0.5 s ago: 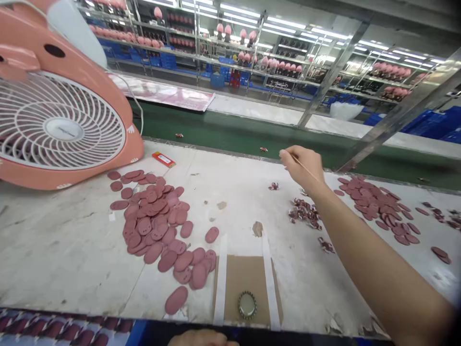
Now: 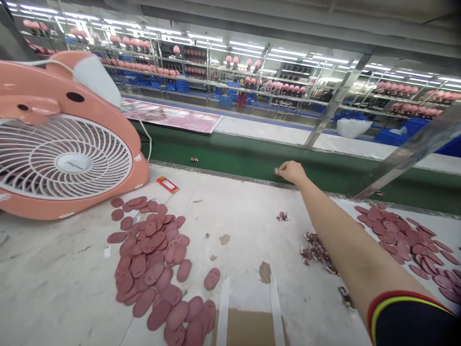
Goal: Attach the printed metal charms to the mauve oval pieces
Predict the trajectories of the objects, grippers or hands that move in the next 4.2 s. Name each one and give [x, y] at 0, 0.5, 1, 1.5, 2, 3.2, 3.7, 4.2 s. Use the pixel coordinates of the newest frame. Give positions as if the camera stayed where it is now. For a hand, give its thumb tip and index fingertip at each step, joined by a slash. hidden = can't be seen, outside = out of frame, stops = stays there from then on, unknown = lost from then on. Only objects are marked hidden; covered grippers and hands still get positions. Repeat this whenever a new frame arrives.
wooden glue applicator with purple tip: [316, 257] outside outside outside outside outside hidden hidden
printed metal charm: [277, 171] outside outside outside outside outside outside outside
right hand: [274, 163]/[276, 163] outside outside outside outside outside unknown

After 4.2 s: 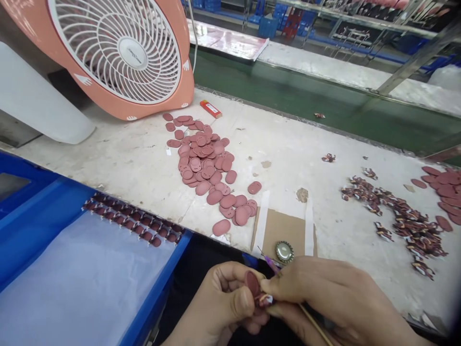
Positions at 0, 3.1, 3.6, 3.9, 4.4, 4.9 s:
wooden glue applicator with purple tip: hidden hidden hidden hidden [293, 294] [375, 290]
mauve oval piece: [253, 285] [160, 252] [162, 250] [164, 249] [167, 247] [167, 247]
printed metal charm: [264, 300] [156, 255] [158, 252] [160, 251] [163, 247] [163, 247]
mauve oval piece: [221, 227] [221, 227] [221, 227] [221, 236] [249, 281] [251, 303]
left hand: [256, 293]/[260, 292] [161, 253]/[157, 251] [163, 247]/[164, 246] [207, 248]/[227, 240] [246, 278]/[243, 274] [246, 293]/[262, 297]

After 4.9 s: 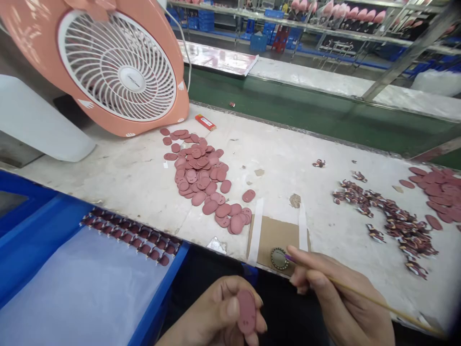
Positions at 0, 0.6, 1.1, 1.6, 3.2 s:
wooden glue applicator with purple tip: [357, 291] [381, 320] [374, 322] [367, 325] [350, 318]
mauve oval piece: [246, 311] [254, 287] [261, 297] [256, 293] [257, 290]
left hand: [240, 301]/[258, 306] [262, 287]/[265, 271] [271, 308]/[264, 279] [264, 299]/[260, 276] [264, 296]/[260, 273]
right hand: [309, 273]/[289, 252] [374, 322]/[324, 297] unknown

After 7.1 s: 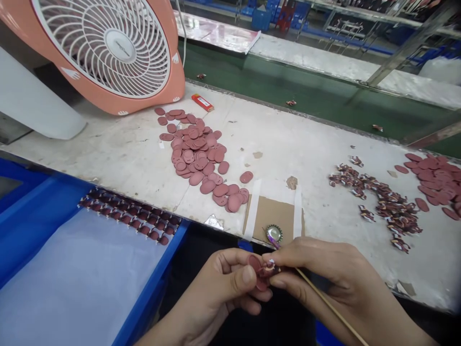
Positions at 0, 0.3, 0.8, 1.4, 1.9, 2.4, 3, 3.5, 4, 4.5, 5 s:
wooden glue applicator with purple tip: [321, 295] [319, 297] [320, 300] [319, 295] [319, 296] [321, 301] [322, 305] [319, 302] [301, 282] [284, 261] [305, 298]
mauve oval piece: [256, 270] [255, 272] [256, 270] [256, 265] [255, 262] [250, 260] [249, 262] [252, 262] [248, 253] [244, 243] [242, 256]
printed metal charm: [269, 269] [267, 271] [265, 272] [265, 266] [263, 263] [255, 254] [253, 255] [258, 261] [253, 254] [246, 246] [249, 264]
left hand: [259, 269]/[262, 272] [257, 269]/[261, 274] [258, 264]/[261, 275] [259, 257]/[262, 269] [261, 255]/[261, 267] [248, 253]/[250, 257] [243, 257]/[248, 257] [253, 253]/[254, 260] unknown
right hand: [272, 276]/[263, 274] [273, 277]/[259, 273] [271, 276]/[258, 278] [272, 268]/[261, 272] [269, 265]/[259, 271] [261, 258]/[253, 261] [260, 259]/[250, 261] [265, 265]/[257, 266] unknown

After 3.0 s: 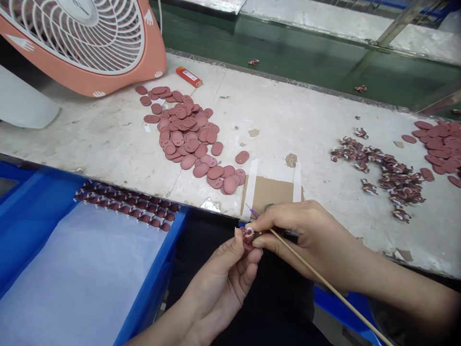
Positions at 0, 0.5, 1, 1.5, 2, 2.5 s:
wooden glue applicator with purple tip: [321, 278] [317, 276] [299, 258] [280, 239] [302, 273] [292, 273]
mauve oval piece: [247, 241] [248, 242] [243, 233] [238, 223] [237, 237] [239, 238]

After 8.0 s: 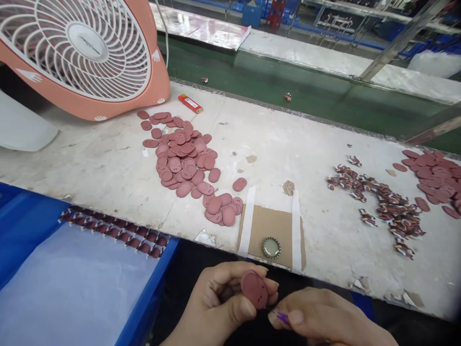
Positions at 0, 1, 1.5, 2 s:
wooden glue applicator with purple tip: hidden [371, 273] [369, 294] [366, 321]
small stack of mauve oval pieces: [254, 289] [245, 272] [251, 283] [248, 278]
left hand: [263, 304]/[261, 275] [248, 278]/[250, 256] [259, 294]/[258, 269] [255, 288]/[254, 265]

